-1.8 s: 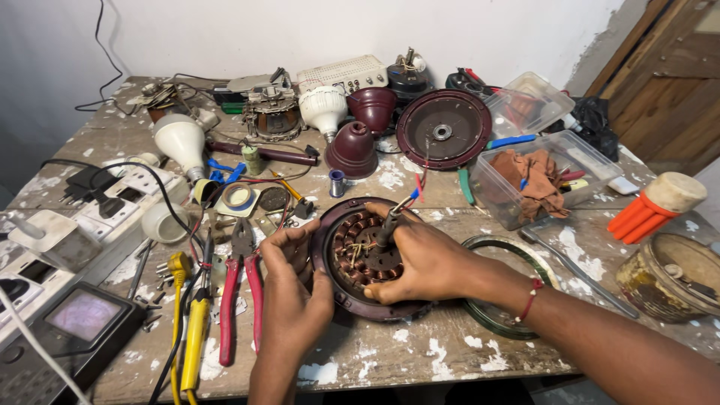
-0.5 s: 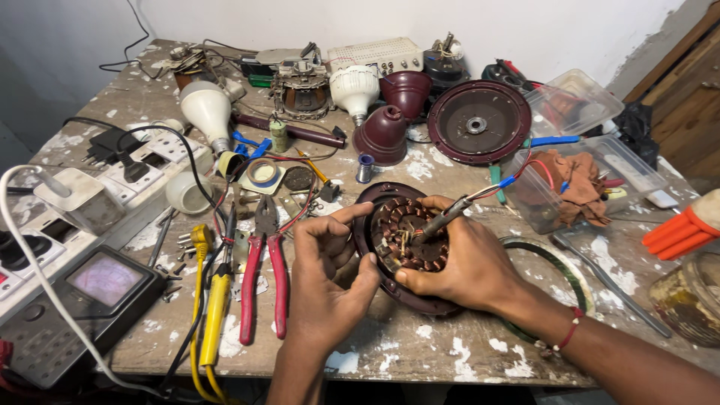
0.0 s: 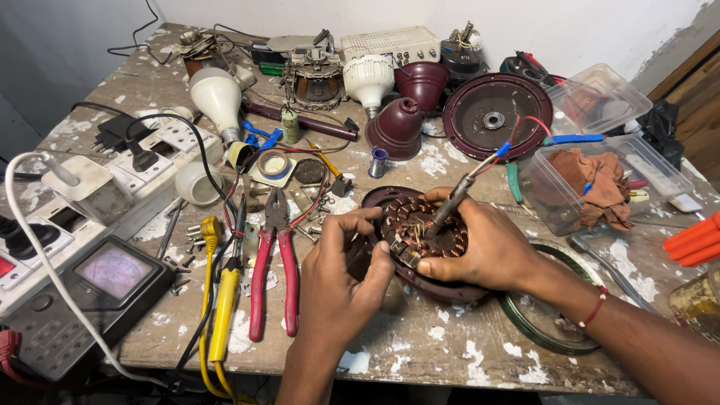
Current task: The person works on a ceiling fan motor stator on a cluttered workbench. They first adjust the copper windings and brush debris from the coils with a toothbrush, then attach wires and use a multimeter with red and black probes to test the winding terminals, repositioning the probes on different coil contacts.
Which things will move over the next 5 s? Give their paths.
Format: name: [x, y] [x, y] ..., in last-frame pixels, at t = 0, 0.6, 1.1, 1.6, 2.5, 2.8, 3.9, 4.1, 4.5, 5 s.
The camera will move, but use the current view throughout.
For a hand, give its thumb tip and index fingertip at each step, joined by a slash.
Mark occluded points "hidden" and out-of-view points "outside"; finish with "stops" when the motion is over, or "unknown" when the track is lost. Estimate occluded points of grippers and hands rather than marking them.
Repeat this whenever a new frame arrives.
copper-wound fan stator with shaft and wires: [423, 233] [429, 240] [429, 246] [431, 245] [424, 248] [428, 256] [440, 274] [441, 273] [437, 270] [432, 270]
maroon round fan motor housing: [423, 245] [435, 251] [438, 251] [440, 252] [436, 256] [435, 265] [441, 279] [443, 280] [441, 278] [436, 275]
purple and mint toothbrush: hidden [591, 327] [591, 327] [591, 327] [591, 327] [591, 327] [591, 327] [591, 327] [591, 327] [570, 307]
left hand: [385, 247]/[366, 232] [420, 299]/[392, 264] [429, 302]/[384, 274] [424, 292]/[388, 270] [409, 281]/[379, 277] [418, 280]/[389, 252] [449, 312]/[407, 246] [450, 312]/[406, 238] [415, 300]/[398, 234] [401, 268]/[374, 225]
right hand: [427, 271]/[433, 200] [436, 275]/[433, 210] [441, 284]/[436, 217] [446, 291]/[439, 220] [440, 294]/[433, 219] [443, 288]/[449, 231] [584, 374]/[547, 262] [582, 373]/[544, 266] [558, 312]/[549, 274] [590, 324]/[591, 304]

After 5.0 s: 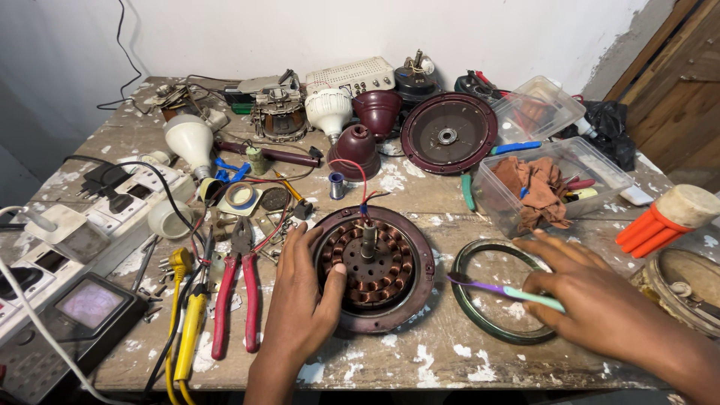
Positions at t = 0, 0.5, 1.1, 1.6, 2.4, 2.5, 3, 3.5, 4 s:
purple and mint toothbrush: [509, 292] [458, 228] [431, 228] [425, 226] [477, 283] [476, 311] [472, 312] [437, 286] [462, 255]
left hand: [338, 266]/[314, 229] [330, 263]/[299, 226] [330, 268]/[336, 243] [331, 269]/[335, 248] [336, 273]/[337, 248] [337, 275]/[338, 246] [339, 276]/[339, 237] [336, 269]/[333, 235] [337, 269]/[332, 239]
right hand: [529, 307]/[531, 288] [471, 240]/[463, 219] [445, 238]/[444, 228] [438, 231]/[433, 210] [494, 297]/[486, 284] [492, 321]/[485, 310] [499, 325]/[483, 309] [459, 288]/[438, 278] [506, 255]/[458, 243]

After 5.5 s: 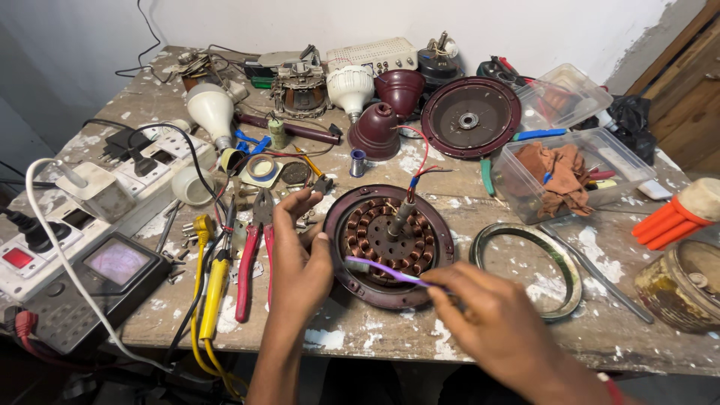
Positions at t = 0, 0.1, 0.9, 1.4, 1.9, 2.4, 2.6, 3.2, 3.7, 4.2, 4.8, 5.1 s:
purple and mint toothbrush: [407, 279] [401, 283] [350, 288] [405, 317] [490, 285] [506, 248] [496, 257] [482, 243] [468, 260] [477, 240] [480, 181] [453, 186]
left hand: [319, 233]/[307, 192] [319, 231]/[306, 191] [319, 234]/[297, 192] [319, 234]/[300, 193] [317, 236]/[305, 197] [320, 235]/[310, 201] [320, 233]/[310, 201] [326, 229]/[324, 205] [327, 231]/[321, 206] [328, 231]/[323, 210] [328, 232]/[317, 210] [330, 236]/[311, 210]
right hand: [432, 296]/[427, 279] [424, 303]/[421, 285] [358, 337]/[363, 333] [431, 352]/[422, 332] [528, 306]/[514, 290] [528, 262]/[526, 241] [525, 266]/[517, 249] [502, 237]/[492, 228] [494, 255]/[482, 248] [512, 234]/[496, 235] [510, 190]/[503, 177] [472, 192]/[468, 176]

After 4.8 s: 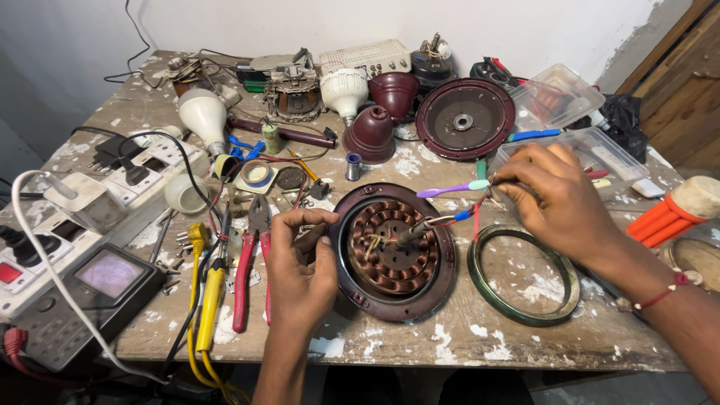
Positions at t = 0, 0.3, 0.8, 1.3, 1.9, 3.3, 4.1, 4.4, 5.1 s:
purple and mint toothbrush: [478, 185] [451, 189] [410, 178] [420, 169] [435, 186] [526, 271] [496, 266] [516, 189] [375, 189]
left hand: [327, 239]/[315, 217] [328, 243]/[309, 217] [333, 242]/[311, 215] [332, 241]/[308, 216] [333, 243]/[315, 220] [319, 242]/[309, 213] [313, 252]/[313, 243] [324, 261]/[318, 244] [338, 264]/[316, 233]
right hand: [508, 193]/[501, 180] [471, 195]/[466, 179] [430, 173]/[421, 168] [443, 161]/[429, 158] [467, 186]/[448, 179] [539, 276]/[535, 263] [520, 278]/[520, 267] [538, 197]/[537, 190] [385, 178]/[379, 175]

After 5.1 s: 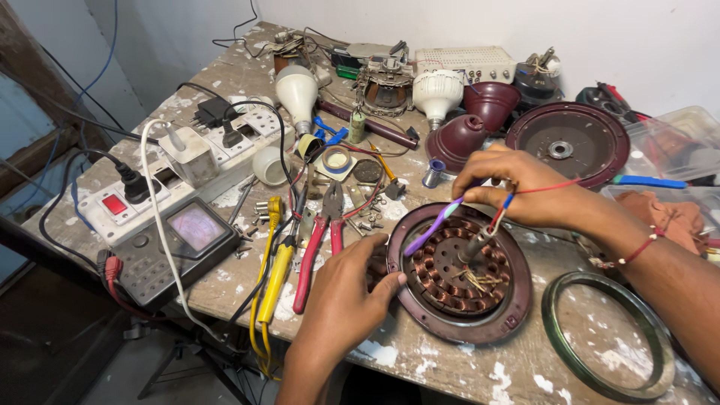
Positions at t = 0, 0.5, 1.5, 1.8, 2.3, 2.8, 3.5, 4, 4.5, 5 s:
purple and mint toothbrush: [452, 208] [458, 189] [442, 219] [448, 201] [454, 213] [530, 224] [526, 238] [567, 263] [554, 271] [535, 241]
left hand: [401, 278]/[383, 239] [394, 275]/[382, 232] [396, 278]/[382, 238] [391, 276]/[375, 240] [387, 274]/[371, 243] [391, 269]/[371, 241] [392, 271]/[374, 244] [390, 270]/[374, 244] stops
right hand: [468, 199]/[460, 194] [486, 187]/[475, 182] [456, 210]/[458, 203] [464, 200]/[464, 194] [479, 213]/[477, 208] [553, 232]/[553, 228] [546, 246]/[550, 239] [586, 273]/[596, 268] [574, 290]/[580, 281] [555, 258]/[562, 254]

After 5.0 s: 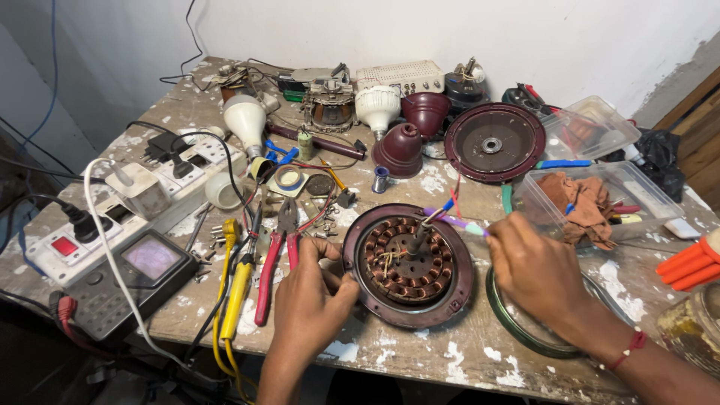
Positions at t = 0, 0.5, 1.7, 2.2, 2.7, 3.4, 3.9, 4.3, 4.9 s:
purple and mint toothbrush: [475, 228] [458, 215] [489, 273] [515, 326] [509, 300] [490, 320] [431, 332] [470, 341] [481, 327]
left hand: [352, 277]/[329, 256] [353, 278]/[330, 257] [355, 287]/[332, 262] [356, 289]/[335, 261] [355, 289]/[335, 263] [361, 293]/[337, 265] [361, 299]/[339, 273] [364, 306]/[340, 276] [361, 299]/[339, 275]
right hand: [492, 240]/[499, 236] [476, 220]/[475, 214] [508, 301]/[495, 276] [535, 350]/[530, 335] [538, 309]/[516, 289] [525, 334]/[503, 321] [455, 353]/[444, 338] [492, 362]/[483, 348] [510, 339]/[494, 326]

